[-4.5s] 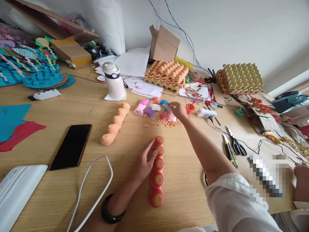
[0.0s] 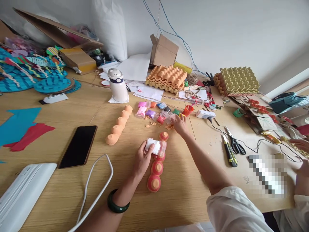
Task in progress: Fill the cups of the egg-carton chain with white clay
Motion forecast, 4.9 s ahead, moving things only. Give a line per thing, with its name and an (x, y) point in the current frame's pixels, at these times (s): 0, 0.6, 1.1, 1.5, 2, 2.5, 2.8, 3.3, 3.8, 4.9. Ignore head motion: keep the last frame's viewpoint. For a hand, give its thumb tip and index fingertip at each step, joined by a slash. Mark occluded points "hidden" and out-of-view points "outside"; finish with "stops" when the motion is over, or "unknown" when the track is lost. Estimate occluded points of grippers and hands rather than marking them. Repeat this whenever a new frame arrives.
bag of white clay: (155, 146) (156, 148) (160, 147) (162, 143) (163, 142) (154, 146) (153, 147) (153, 149) (160, 151) (158, 156)
left hand: (154, 143)/(153, 141) (156, 145)/(154, 145) (157, 148)/(149, 134) (162, 157)/(164, 153) (159, 151)/(159, 153) (160, 153)/(156, 159) (159, 152)/(157, 158) (157, 152)/(154, 161) (160, 155)/(156, 166) (160, 157)/(162, 140)

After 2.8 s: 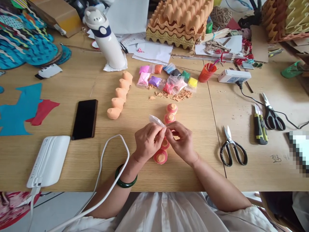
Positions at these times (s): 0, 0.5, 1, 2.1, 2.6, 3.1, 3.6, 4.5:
bag of white clay: (157, 122) (156, 124) (165, 126) (163, 132) (162, 137) (163, 137) (161, 137) (159, 131)
left hand: (164, 127)/(163, 133) (161, 127)/(159, 136) (166, 130)/(161, 142) (166, 132)/(168, 113) (170, 135)/(171, 114) (171, 135)/(173, 114) (168, 133)/(170, 113) (168, 131)/(163, 109)
right hand: (165, 129)/(165, 134) (160, 135)/(159, 135) (170, 128)/(170, 133) (166, 133)/(160, 130) (160, 143)/(157, 138) (161, 144)/(162, 141) (158, 143)/(159, 140) (170, 131)/(170, 132)

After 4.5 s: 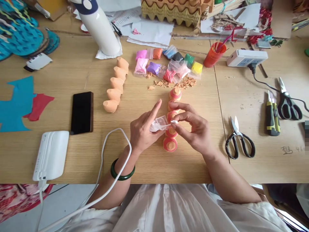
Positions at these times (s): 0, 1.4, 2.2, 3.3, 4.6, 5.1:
bag of white clay: (159, 124) (156, 122) (165, 144) (156, 153) (163, 173) (154, 120)
left hand: (169, 124)/(163, 99) (167, 121)/(160, 111) (167, 126)/(167, 128) (162, 137)/(157, 142) (166, 147)/(166, 156) (138, 124)/(152, 131)
right hand: (170, 124)/(172, 125) (179, 116)/(171, 116) (167, 135)/(176, 134) (162, 147)/(173, 144) (166, 159)/(175, 157) (170, 106)/(179, 117)

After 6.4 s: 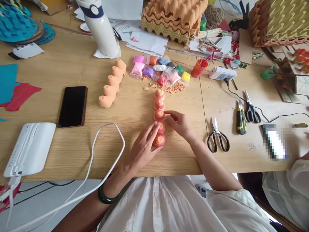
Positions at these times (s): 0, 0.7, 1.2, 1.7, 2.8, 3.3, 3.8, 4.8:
small piece of white clay: (167, 115) (173, 111) (165, 121) (163, 122) (162, 123) (163, 123) stops
left hand: (161, 142)/(160, 121) (161, 143)/(158, 121) (164, 125)/(168, 119) (162, 121)/(163, 122) (164, 123)/(162, 126) (159, 117)/(160, 119) (165, 119)/(162, 122) (162, 119)/(162, 125)
right hand: (165, 116)/(163, 114) (173, 112)/(171, 110) (164, 121)/(166, 128) (164, 125)/(163, 124) (165, 125)/(164, 127) (171, 115)/(170, 118) (163, 124)/(162, 123) (166, 124)/(163, 124)

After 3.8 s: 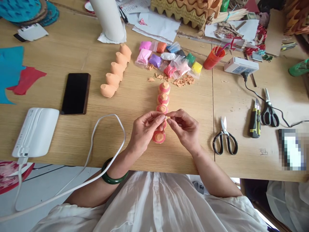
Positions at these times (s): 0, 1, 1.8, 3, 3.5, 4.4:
small piece of white clay: (167, 117) (168, 118) (166, 117) (165, 120) (166, 123) (165, 124)
left hand: (169, 115)/(166, 118) (165, 114)/(165, 120) (164, 120)/(168, 114) (165, 117)/(161, 133) (167, 119)/(163, 130) (166, 119)/(165, 129)

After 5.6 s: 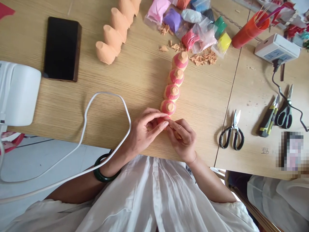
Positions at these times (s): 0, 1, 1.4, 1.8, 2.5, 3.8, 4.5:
red-painted egg-carton chain: (171, 94) (171, 94) (173, 90) (183, 46) (192, 58) (197, 57) (201, 61)
small piece of white clay: hidden hidden (169, 118) (177, 94) (183, 102) (188, 107) (186, 105)
left hand: (168, 122)/(169, 117) (168, 122)/(167, 118) (160, 112)/(160, 114) (183, 81)/(180, 80) (191, 101)/(187, 85) (188, 106)/(190, 87) (188, 102)/(191, 85)
right hand: (169, 126)/(162, 118) (163, 131)/(168, 117) (163, 126)/(168, 113) (197, 75)/(184, 88) (190, 88)/(182, 94) (194, 91)/(187, 99) (190, 92)/(185, 97)

